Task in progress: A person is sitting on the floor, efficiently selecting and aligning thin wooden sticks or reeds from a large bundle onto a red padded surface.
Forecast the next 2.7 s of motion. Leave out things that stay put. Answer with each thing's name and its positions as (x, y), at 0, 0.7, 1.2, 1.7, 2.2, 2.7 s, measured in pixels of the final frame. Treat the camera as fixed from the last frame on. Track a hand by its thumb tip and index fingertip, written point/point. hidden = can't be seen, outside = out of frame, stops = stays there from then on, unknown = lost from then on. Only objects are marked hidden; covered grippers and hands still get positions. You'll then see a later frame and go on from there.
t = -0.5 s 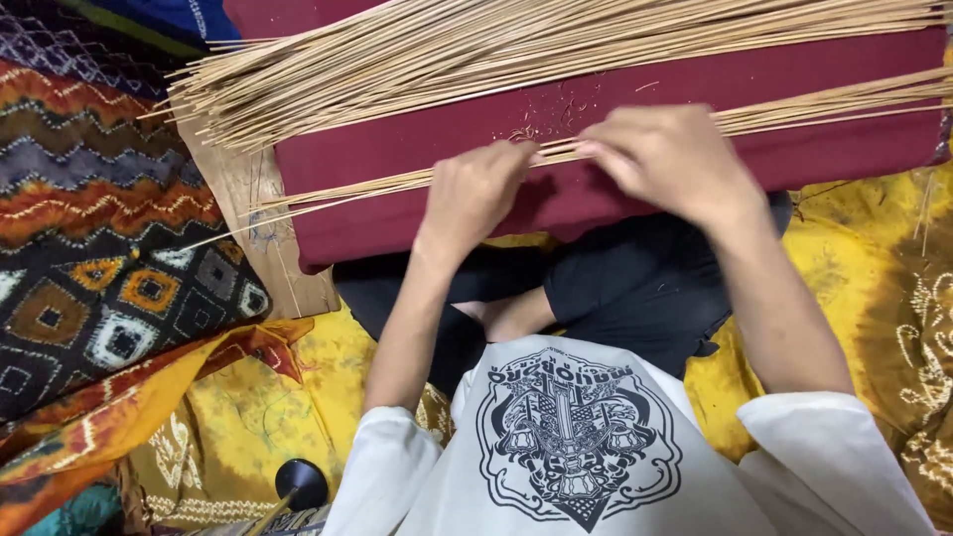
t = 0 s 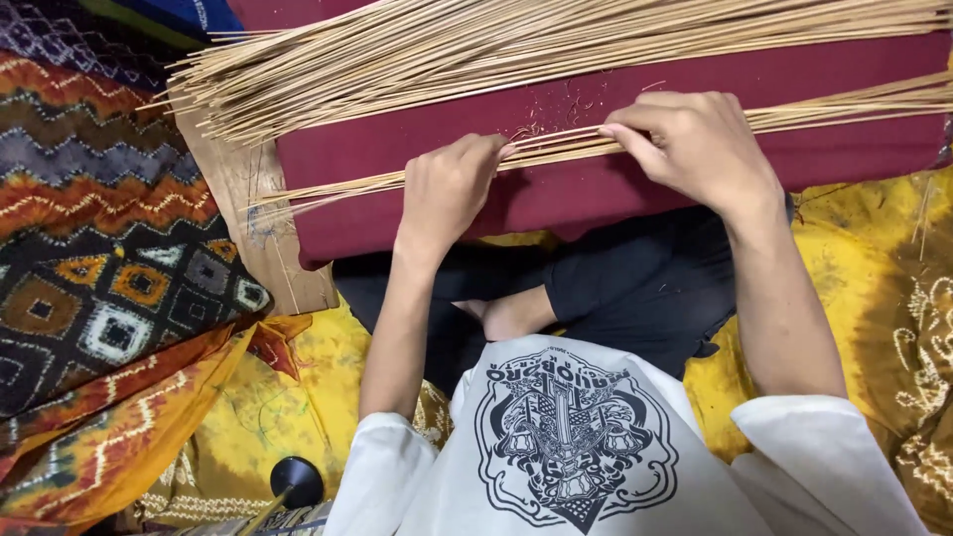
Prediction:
thin wooden reed: (603, 131) (727, 123) (804, 111) (712, 122) (580, 131) (496, 146)
left hand: (510, 149)/(504, 141) (508, 170)/(508, 158) (441, 160)/(447, 149) (433, 157)/(443, 137) (405, 158)/(411, 142) (443, 158)/(447, 142)
right hand: (606, 130)/(603, 127) (578, 152)/(576, 147) (599, 134)/(574, 120) (554, 141)/(536, 138) (554, 137)/(550, 133) (562, 135)/(554, 130)

